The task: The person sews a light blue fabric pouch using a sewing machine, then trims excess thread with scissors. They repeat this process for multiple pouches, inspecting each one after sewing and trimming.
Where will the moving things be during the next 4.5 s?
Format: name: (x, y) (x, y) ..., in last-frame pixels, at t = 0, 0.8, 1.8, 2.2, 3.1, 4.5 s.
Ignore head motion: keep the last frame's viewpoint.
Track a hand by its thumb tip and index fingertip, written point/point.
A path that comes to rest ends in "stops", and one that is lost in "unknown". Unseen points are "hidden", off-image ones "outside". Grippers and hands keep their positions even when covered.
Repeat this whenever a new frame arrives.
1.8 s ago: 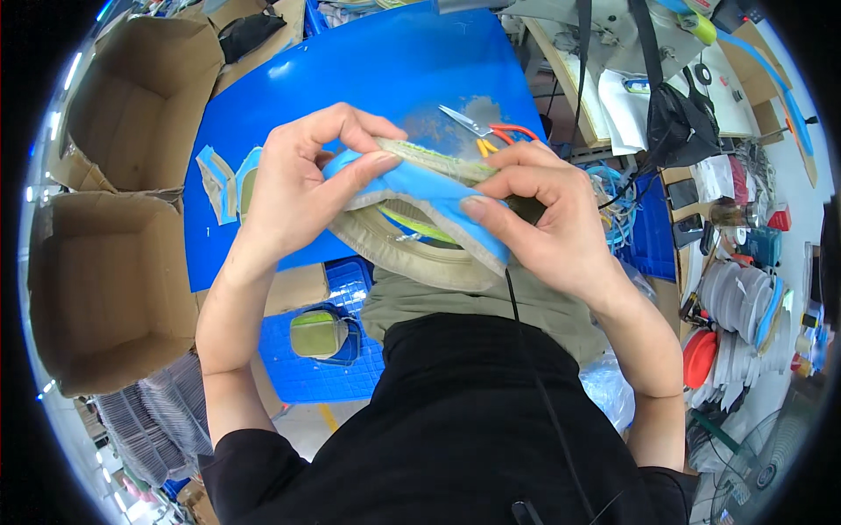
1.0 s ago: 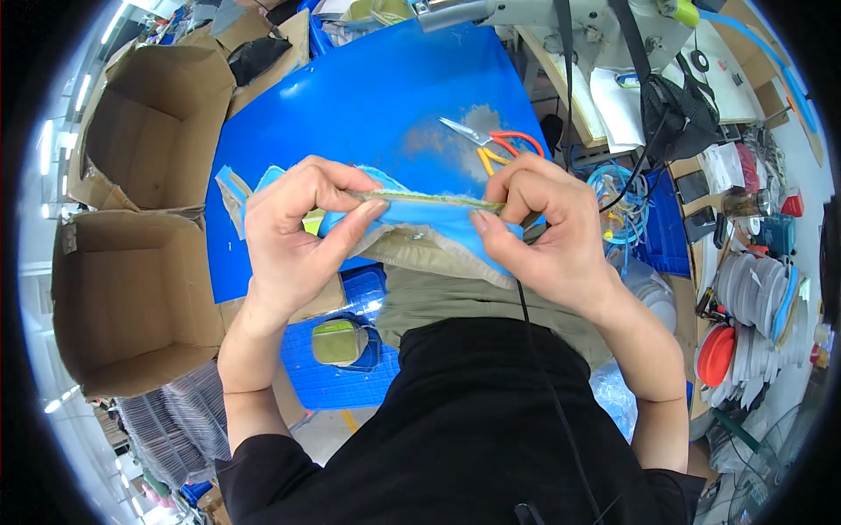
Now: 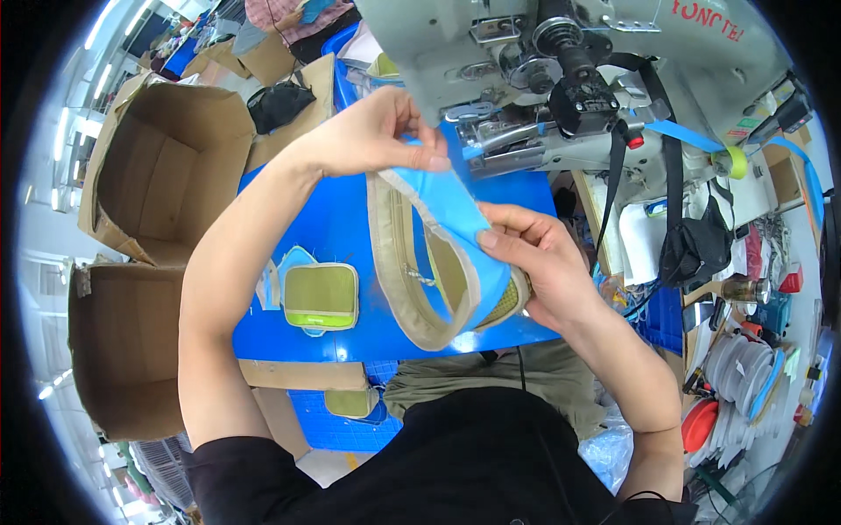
light blue and beige fabric pouch: (444, 252) (452, 206) (469, 241) (457, 241) (459, 181) (458, 192)
left hand: (445, 171)/(428, 158) (451, 90)/(463, 63) (448, 310)/(454, 282) (461, 210)/(471, 184) (467, 178)/(482, 163) (464, 211)/(482, 189)
right hand: (485, 238)/(463, 212) (492, 177)/(473, 162) (494, 279)/(494, 307) (472, 288)/(482, 311) (469, 183)/(479, 168) (465, 198)/(474, 178)

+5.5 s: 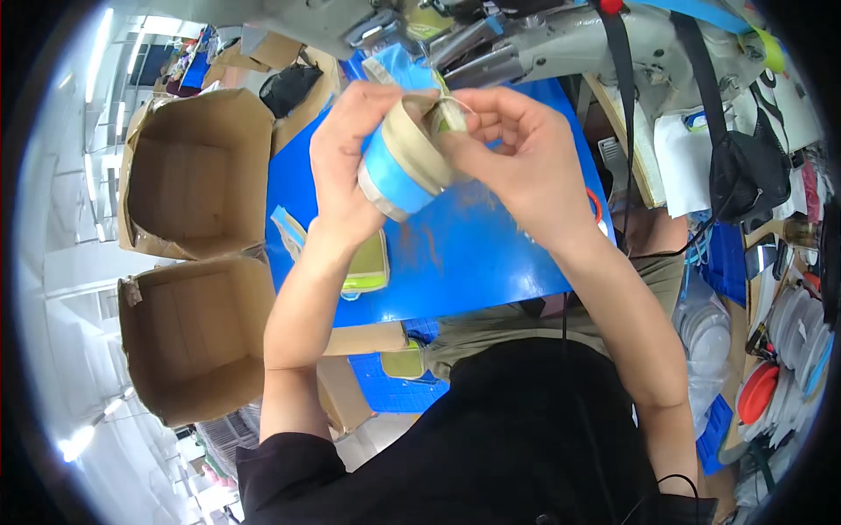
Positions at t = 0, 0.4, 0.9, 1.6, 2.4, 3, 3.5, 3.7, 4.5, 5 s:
light blue and beige fabric pouch: (407, 144) (409, 146) (429, 133) (394, 129) (418, 123) (419, 118) (433, 138) (433, 139) (438, 138) (414, 135)
left hand: (429, 134)/(425, 100) (434, 149)/(433, 97) (428, 118)/(437, 75) (403, 85)/(394, 73) (387, 114)/(403, 100) (430, 104)/(426, 81) (438, 94)/(417, 65) (449, 91)/(419, 58) (447, 81)/(420, 53) (380, 105)/(404, 92)
right hand: (444, 145)/(447, 116) (453, 139)/(451, 121) (449, 119)/(447, 101) (438, 107)/(437, 97) (441, 100)/(444, 82) (444, 125)/(458, 108) (450, 123)/(453, 105) (454, 122)/(454, 105) (468, 129)/(461, 114) (464, 166)/(455, 133)

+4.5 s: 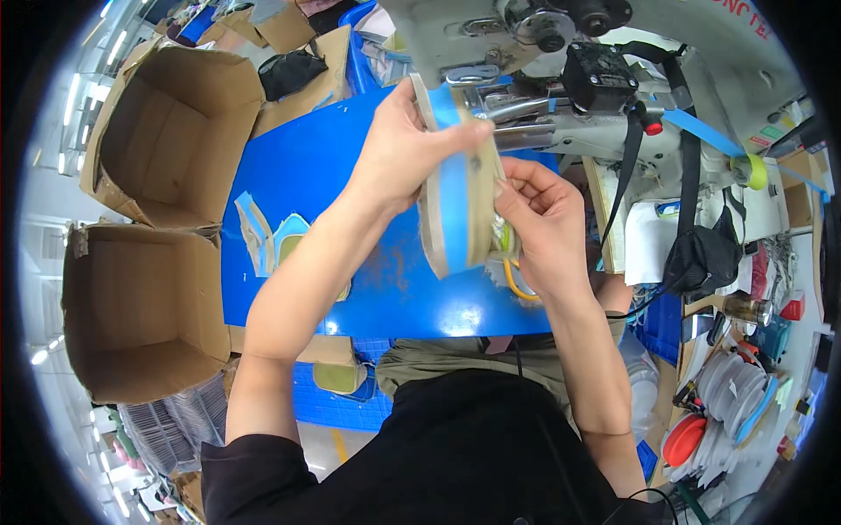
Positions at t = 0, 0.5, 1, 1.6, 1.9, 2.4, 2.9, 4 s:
light blue and beige fabric pouch: (460, 181) (448, 175) (460, 178) (453, 157) (454, 155) (447, 139) stops
left hand: (488, 135)/(464, 97) (432, 139)/(447, 131) (485, 180)/(482, 167) (481, 154)/(475, 140) (487, 149)/(481, 139) (459, 146)/(465, 140) (463, 139)/(469, 132) (453, 128)/(455, 108)
right hand: (492, 183)/(486, 166) (485, 216)/(478, 182) (490, 227)/(488, 205) (486, 194)/(485, 175) (487, 191)/(485, 171) (476, 177)/(489, 151) (480, 176)/(490, 152) (472, 168)/(483, 145)

